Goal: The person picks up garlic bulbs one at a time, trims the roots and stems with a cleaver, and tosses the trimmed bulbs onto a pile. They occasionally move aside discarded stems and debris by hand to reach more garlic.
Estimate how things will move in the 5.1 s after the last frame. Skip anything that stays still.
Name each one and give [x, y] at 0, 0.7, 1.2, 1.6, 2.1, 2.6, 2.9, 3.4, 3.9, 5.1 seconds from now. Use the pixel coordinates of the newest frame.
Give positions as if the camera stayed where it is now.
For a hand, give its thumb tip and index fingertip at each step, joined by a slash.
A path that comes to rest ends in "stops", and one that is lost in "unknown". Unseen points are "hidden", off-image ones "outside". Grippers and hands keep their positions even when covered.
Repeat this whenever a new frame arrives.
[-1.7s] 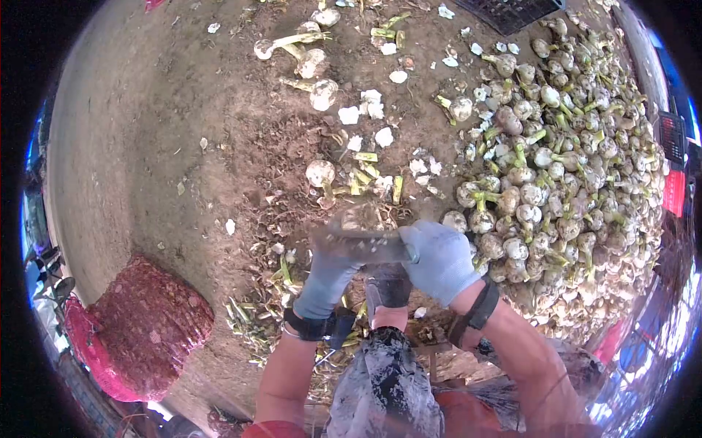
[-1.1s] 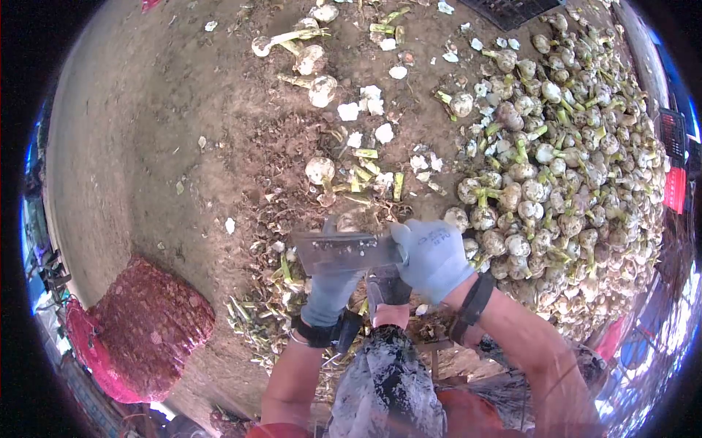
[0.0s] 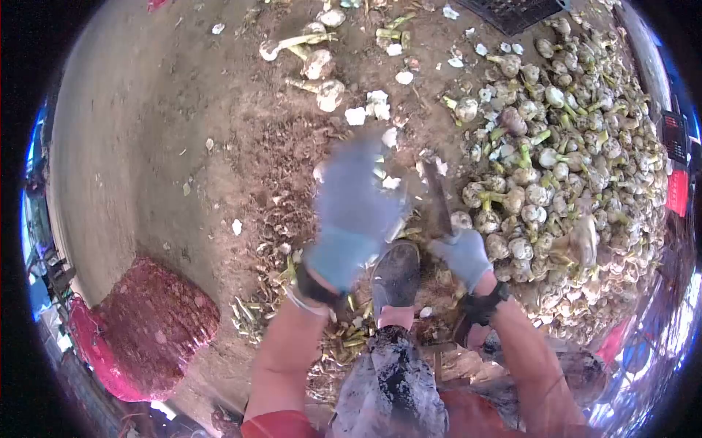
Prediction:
steel cleaver: [438, 200] [411, 177] [360, 248] [362, 252] [388, 213] [427, 190] [450, 177] [395, 177] [373, 222] [474, 174]
garlic bulb: [340, 191] [357, 215] [360, 221] [361, 225] [368, 237] hidden hidden hidden hidden hidden
garlic bulb: [330, 95] [330, 95] [330, 95] [330, 95] [330, 95] [330, 95] [328, 107] [362, 187] [371, 202] hidden
left hand: [402, 184]/[383, 146] [373, 235]/[352, 201] [345, 245]/[345, 208] [379, 261]/[355, 216] [380, 259]/[381, 227] [450, 194]/[469, 138] [334, 124]/[328, 91] [388, 212]/[363, 168] [385, 238]/[368, 191] [406, 56]/[396, 10]
right hand: [430, 244]/[431, 236] [386, 221]/[387, 206] [409, 250]/[402, 233] [412, 253]/[405, 235] [420, 238]/[422, 228] [412, 256]/[416, 252] [432, 216]/[434, 214] [401, 199]/[407, 190] [418, 223]/[413, 210] [454, 216]/[454, 212]

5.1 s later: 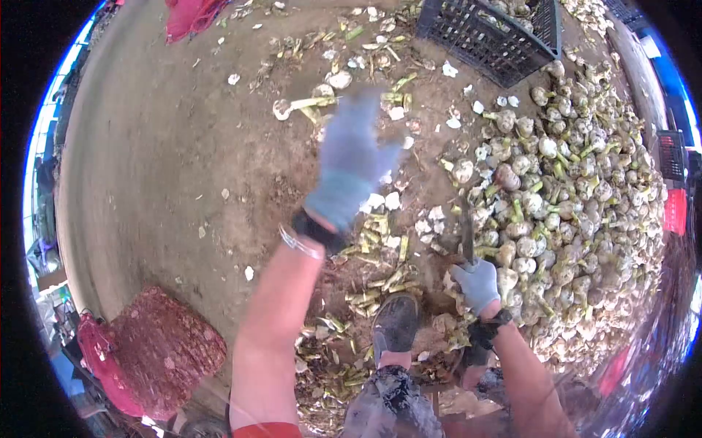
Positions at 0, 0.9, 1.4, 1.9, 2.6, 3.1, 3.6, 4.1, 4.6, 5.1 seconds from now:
steel cleaver: [467, 232] [458, 226] [409, 238] [364, 290] hidden hidden [451, 242] [445, 202] [367, 294] [379, 288]
garlic bulb with long green stem: [282, 109] [285, 152] [286, 160] [286, 160] [286, 160] [286, 160] [285, 156] [394, 253] [378, 265] [376, 278]
garlic bulb: [340, 79] [329, 156] [364, 249] [368, 259] [372, 306] [353, 275] hidden hidden hidden hidden
left hand: [403, 139]/[395, 93] [338, 176]/[314, 146] [378, 274]/[364, 234] [372, 289]/[359, 247] [386, 319]/[377, 279] [372, 313]/[386, 303] [299, 159]/[272, 161] [385, 261]/[375, 222] [390, 292]/[378, 256] [388, 308]/[376, 269]
right hand: [448, 272]/[448, 268] [438, 259]/[438, 251] [398, 271]/[399, 250] [418, 291]/[410, 270] [420, 298]/[415, 284] [424, 291]/[427, 285] [433, 284]/[436, 274] [408, 245]/[404, 231] [413, 289]/[413, 279] [421, 288]/[417, 278]

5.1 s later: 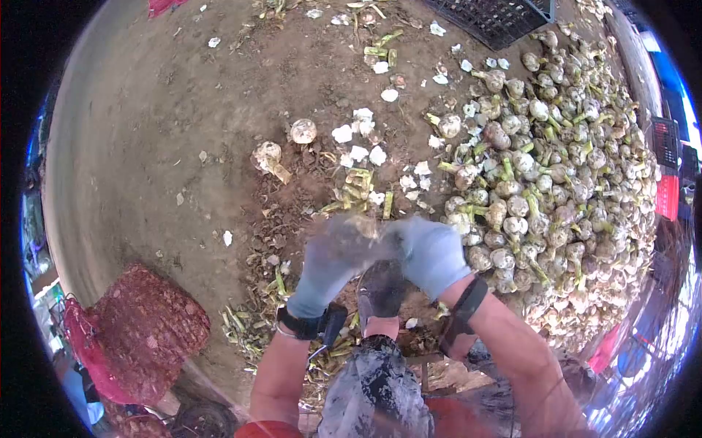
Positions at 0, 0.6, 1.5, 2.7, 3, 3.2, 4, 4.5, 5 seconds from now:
steel cleaver: [362, 243] [377, 215] [403, 168] [434, 194] [345, 227] [374, 216] [466, 182] [422, 78] [324, 141]
garlic bulb with brown stem: [267, 155] [267, 155] [342, 217] [387, 251] [342, 240] [439, 280] hidden hidden hidden
left hand: [371, 263]/[358, 222] [409, 293]/[425, 277] [355, 240]/[336, 202] [371, 247]/[376, 213] [346, 240]/[350, 231] [425, 271]/[431, 238] outside [362, 121]/[350, 96] [262, 133]/[247, 117]
right hand: [407, 242]/[403, 231] [417, 258]/[420, 251] [369, 223]/[365, 203] [405, 227]/[390, 223] [378, 246]/[377, 240] [412, 253]/[414, 253] [443, 214]/[443, 214] [413, 121]/[420, 111] [376, 172]/[365, 152]

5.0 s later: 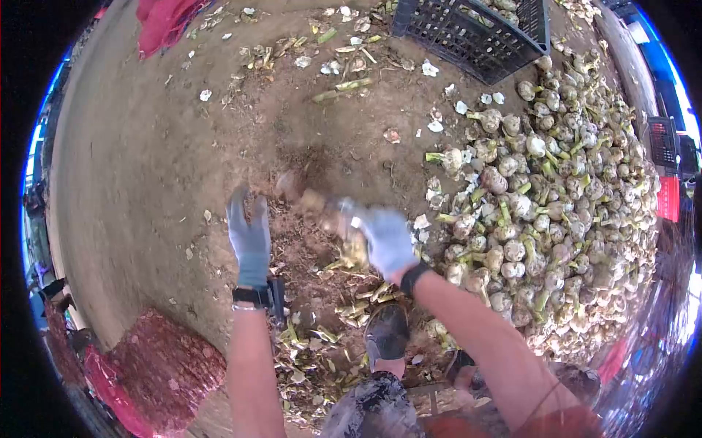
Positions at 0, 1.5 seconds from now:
left hand: [263, 201]/[246, 185] [320, 409]/[299, 401]

